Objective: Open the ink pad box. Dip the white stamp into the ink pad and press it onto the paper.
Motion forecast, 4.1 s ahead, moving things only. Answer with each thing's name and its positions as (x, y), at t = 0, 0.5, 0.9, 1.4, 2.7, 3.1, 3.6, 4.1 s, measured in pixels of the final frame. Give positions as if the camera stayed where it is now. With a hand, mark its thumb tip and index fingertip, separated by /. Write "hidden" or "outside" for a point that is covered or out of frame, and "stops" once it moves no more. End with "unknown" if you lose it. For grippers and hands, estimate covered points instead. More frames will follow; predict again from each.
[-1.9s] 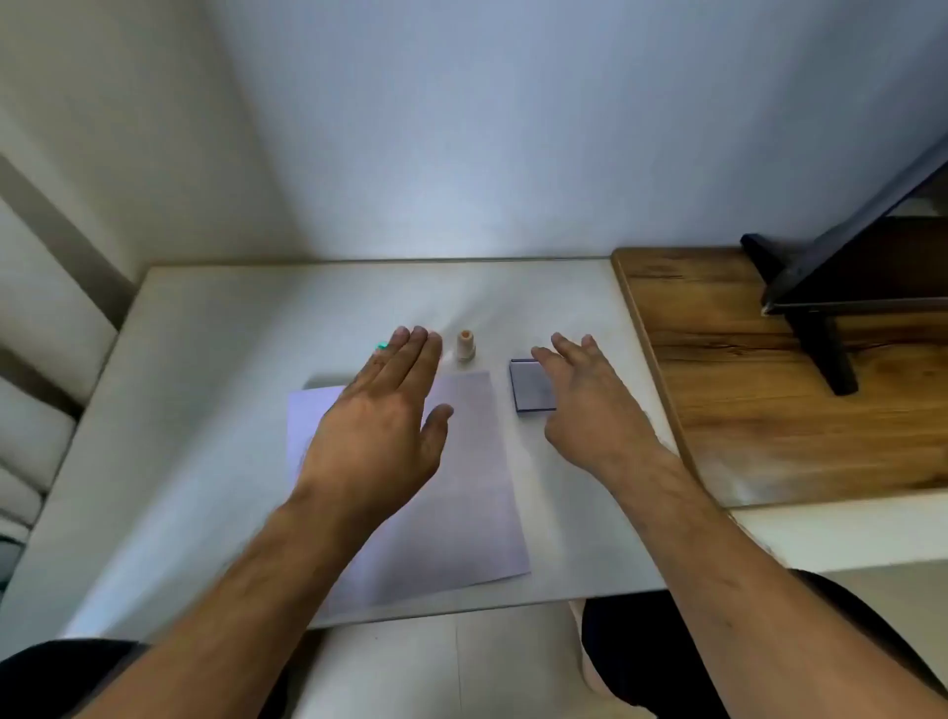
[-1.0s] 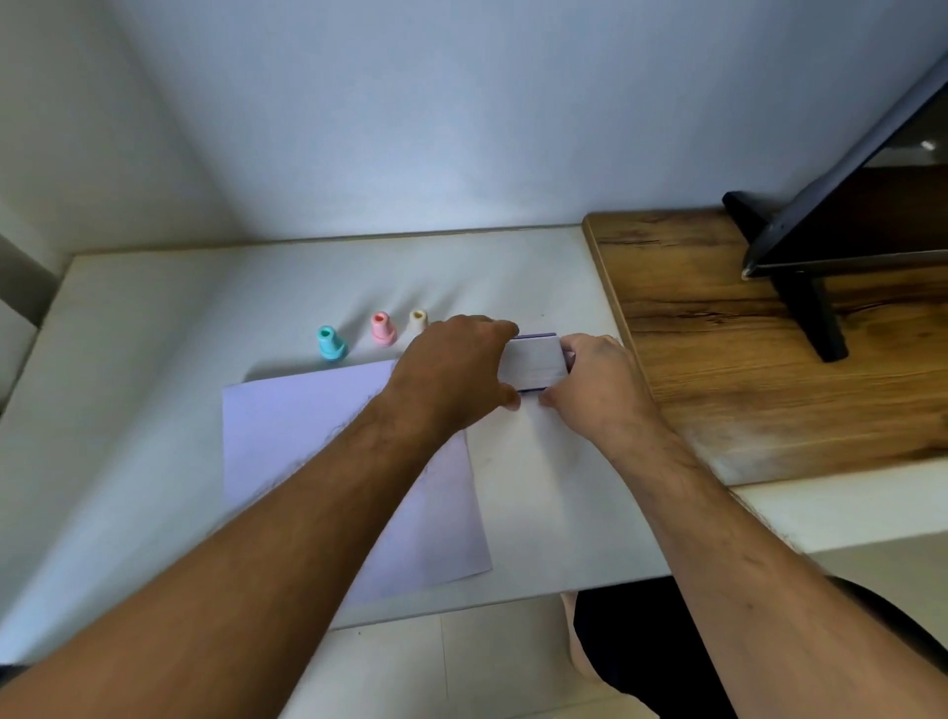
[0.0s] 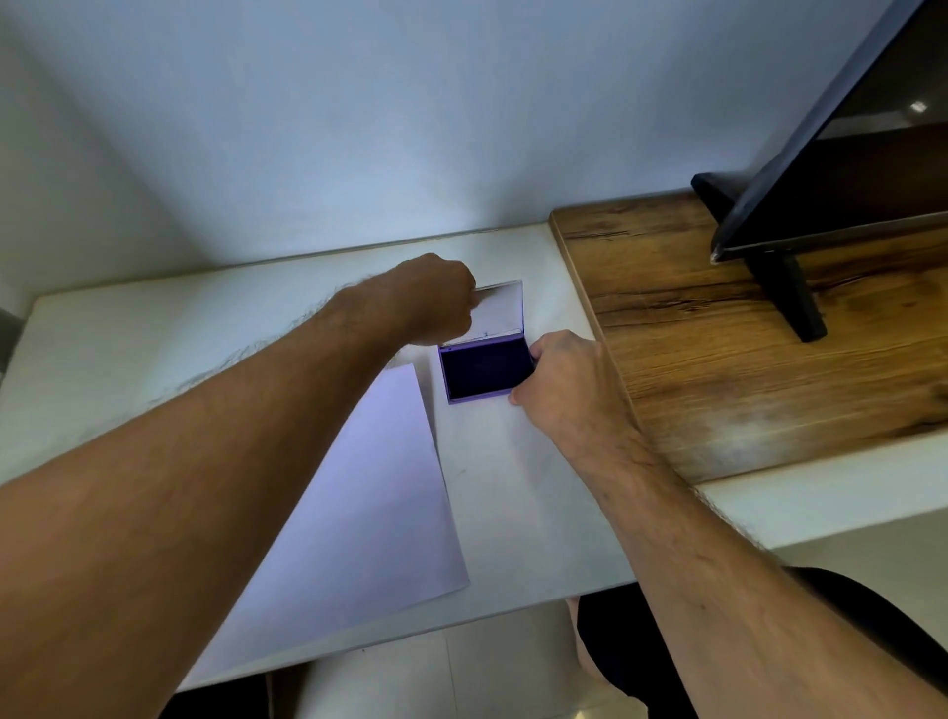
purple ink pad box: (486, 345) (486, 347) (484, 350) (481, 353) (378, 345) stops
white stamp: (365, 335) (365, 335) (365, 335) (365, 335) (365, 335) (323, 328) (306, 355) (306, 357)
white stamp cap: hidden hidden hidden hidden hidden (318, 341) (299, 358) (300, 358)
left hand: (464, 298)/(454, 312) (468, 309)/(492, 268) (475, 319)/(488, 286) (464, 301)/(469, 280) (284, 396)/(309, 346) (320, 381)/(296, 316) (312, 370)/(292, 333) (298, 364)/(293, 332)
right hand: (519, 382)/(530, 345) (495, 395)/(524, 347) (500, 393)/(526, 351) (523, 380)/(531, 357) (394, 358)/(360, 306) (322, 322)/(325, 285) (305, 318)/(310, 354) (313, 340)/(314, 358)

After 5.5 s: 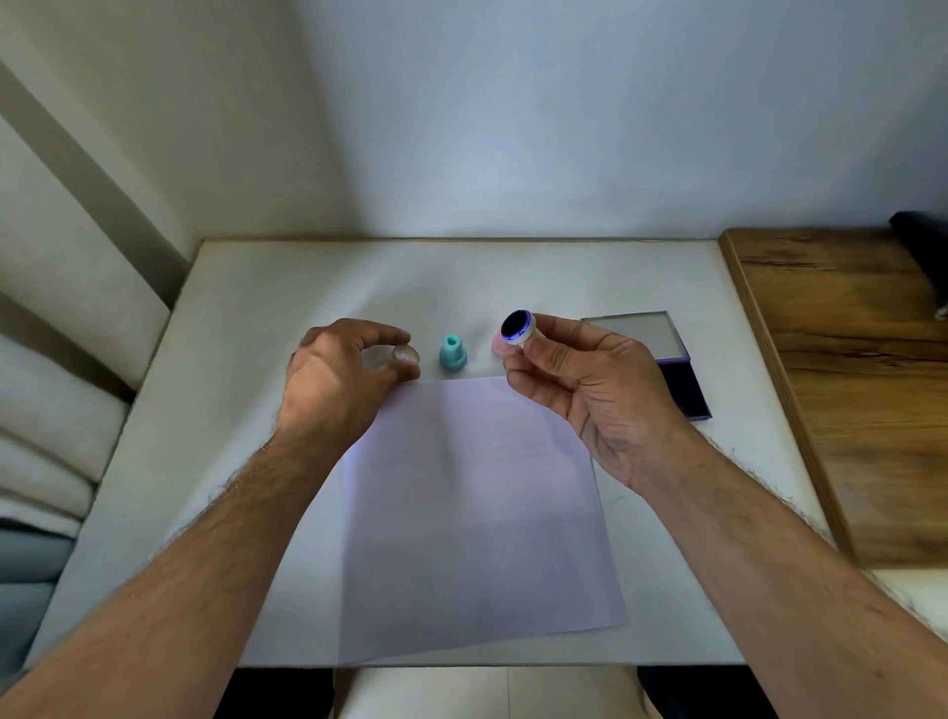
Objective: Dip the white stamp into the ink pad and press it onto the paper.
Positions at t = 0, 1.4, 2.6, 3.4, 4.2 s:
white stamp: (520, 331) (637, 395) (636, 398) (382, 390) (363, 402)
left hand: (417, 351)/(409, 332) (501, 382)/(491, 356) (353, 422)/(350, 378) (356, 422)/(346, 389) (359, 424)/(347, 391)
right hand: (527, 343)/(518, 328) (636, 379)/(647, 365) (625, 398)/(635, 383) (374, 390)/(385, 365) (351, 400)/(346, 385)

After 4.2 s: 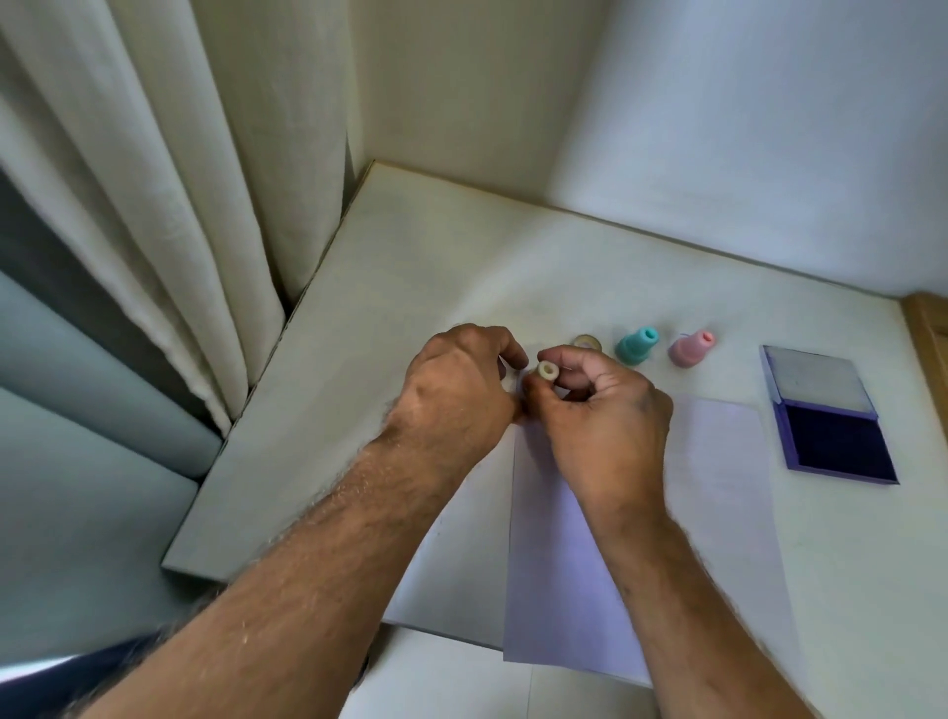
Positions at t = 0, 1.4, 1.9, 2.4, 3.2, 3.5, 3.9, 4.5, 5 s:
white stamp: (545, 375) (700, 414) (693, 431) (723, 386) (757, 363) (770, 355) (775, 352) (760, 356) (752, 341)
white stamp cap: (587, 344) (587, 344) (593, 332) (600, 320) (732, 310) (762, 327) (749, 337) (757, 341) (748, 329)
left hand: (536, 397)/(526, 358) (581, 318)/(573, 311) (619, 349)/(590, 304) (618, 319)/(619, 297) (730, 297)/(721, 298) (767, 310)/(761, 313) (750, 328)/(764, 325) (743, 339)/(760, 327) (754, 318)/(733, 298)
right hand: (539, 370)/(537, 352) (709, 434)/(718, 398) (709, 448)/(713, 413) (735, 401)/(746, 373) (750, 381)/(789, 352) (766, 368)/(801, 345) (773, 367)/(803, 344) (764, 380)/(784, 343) (770, 360)/(758, 348)

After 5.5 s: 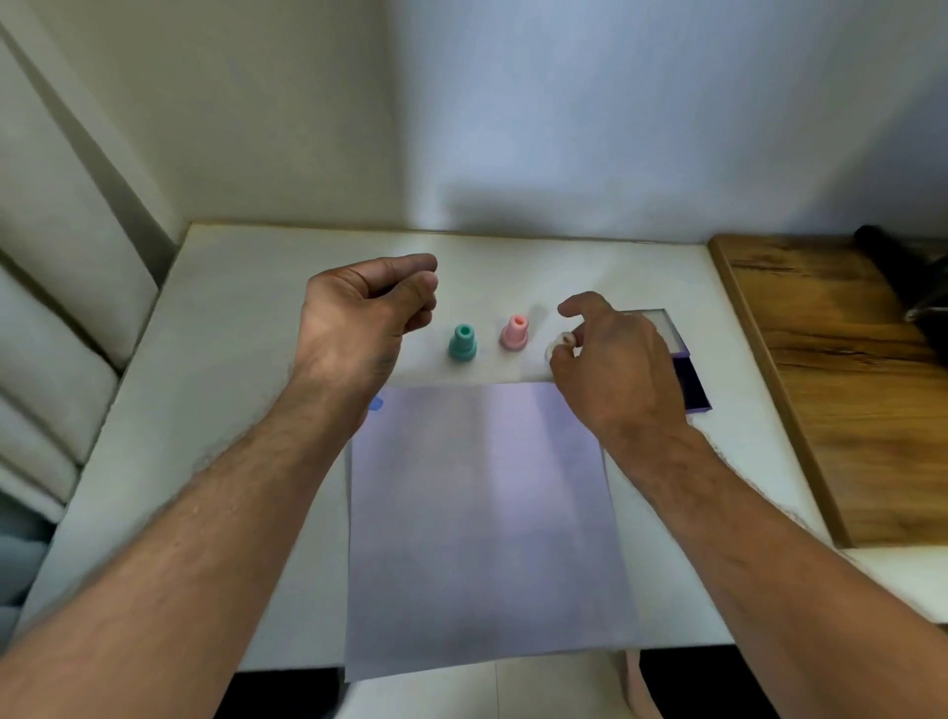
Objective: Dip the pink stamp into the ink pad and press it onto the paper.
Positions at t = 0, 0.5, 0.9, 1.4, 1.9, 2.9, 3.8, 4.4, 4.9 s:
pink stamp: (514, 332) (511, 330) (531, 317) (536, 347) (524, 342) (509, 326) (532, 328) (643, 391) (646, 389)
pink stamp cap: hidden hidden (516, 317) (517, 345) (502, 332) (420, 349) hidden hidden hidden
left hand: (427, 278)/(430, 263) (424, 275)/(430, 256) (513, 346)/(511, 258) (519, 363)/(525, 319) (504, 345)/(505, 307) (428, 345)/(425, 325) (471, 311)/(447, 288) (528, 349)/(514, 350) (504, 351)/(501, 350)
right hand: (572, 336)/(566, 300) (520, 321)/(501, 281) (551, 285)/(543, 301) (541, 321)/(525, 353) (533, 337)/(519, 342) (510, 343)/(502, 317) (536, 336)/(528, 320) (638, 371)/(652, 359) (649, 379)/(656, 380)

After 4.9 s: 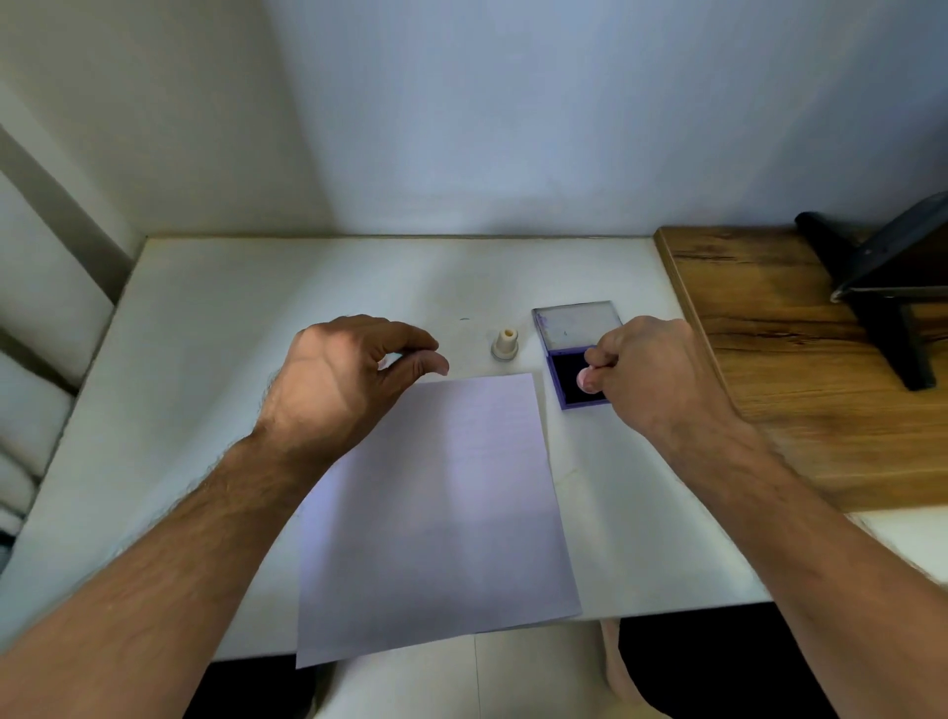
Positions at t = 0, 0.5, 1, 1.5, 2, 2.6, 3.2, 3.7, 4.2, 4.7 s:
pink stamp: (590, 379) (590, 378) (379, 392) (349, 394) (342, 398) (349, 396) (419, 372) (440, 377) (443, 373) (439, 336)
pink stamp cap: hidden (370, 357) (370, 357) (370, 357) (370, 357) (370, 357) (370, 357) (381, 352) (372, 331) (399, 300)
left hand: (440, 349)/(439, 349) (346, 376)/(358, 355) (318, 410)/(312, 370) (311, 411)/(311, 384) (302, 407)/(311, 379) (303, 400)/(314, 373) (303, 361)/(312, 351) (373, 336)/(367, 321) (368, 322)/(378, 306) (400, 294)/(399, 298)
right hand: (590, 369)/(598, 370) (581, 374)/(592, 357) (378, 385)/(397, 348) (344, 390)/(359, 361) (340, 389)/(347, 365) (352, 385)/(345, 375) (418, 373)/(426, 351) (449, 390)/(453, 361) (449, 383)/(457, 358) (441, 360)/(450, 333)

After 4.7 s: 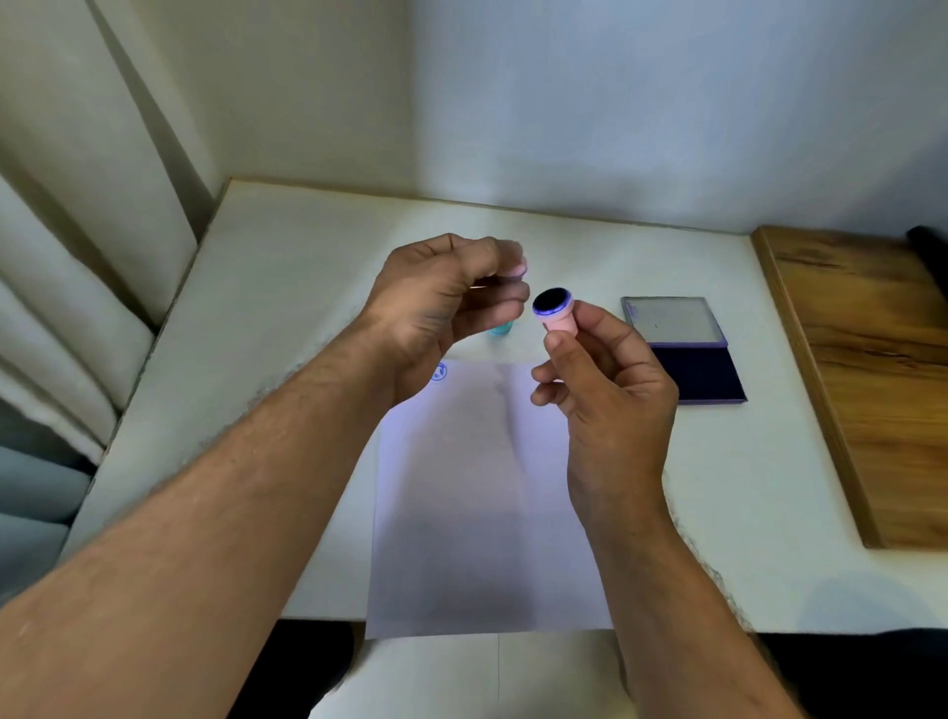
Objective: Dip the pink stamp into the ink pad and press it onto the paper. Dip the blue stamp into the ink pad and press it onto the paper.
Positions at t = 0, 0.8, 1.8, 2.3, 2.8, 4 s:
pink stamp: (555, 311) (552, 296) (539, 312) (579, 302) (566, 313) hidden
pink stamp cap: (514, 268) (536, 272) (530, 296) (564, 301) hidden hidden
blue stamp: (501, 329) (501, 329) (501, 329) (501, 329) (501, 329) (520, 302)
left hand: (517, 262)/(516, 266) (525, 279)/(553, 262) (516, 307)/(530, 273) (486, 279)/(491, 250) (474, 276)/(474, 256) (527, 328)/(536, 269)
right hand: (552, 338)/(565, 309) (557, 319)/(575, 290) (547, 311)/(532, 317) (585, 283)/(597, 261) (558, 311)/(567, 274) (540, 286)/(541, 280)

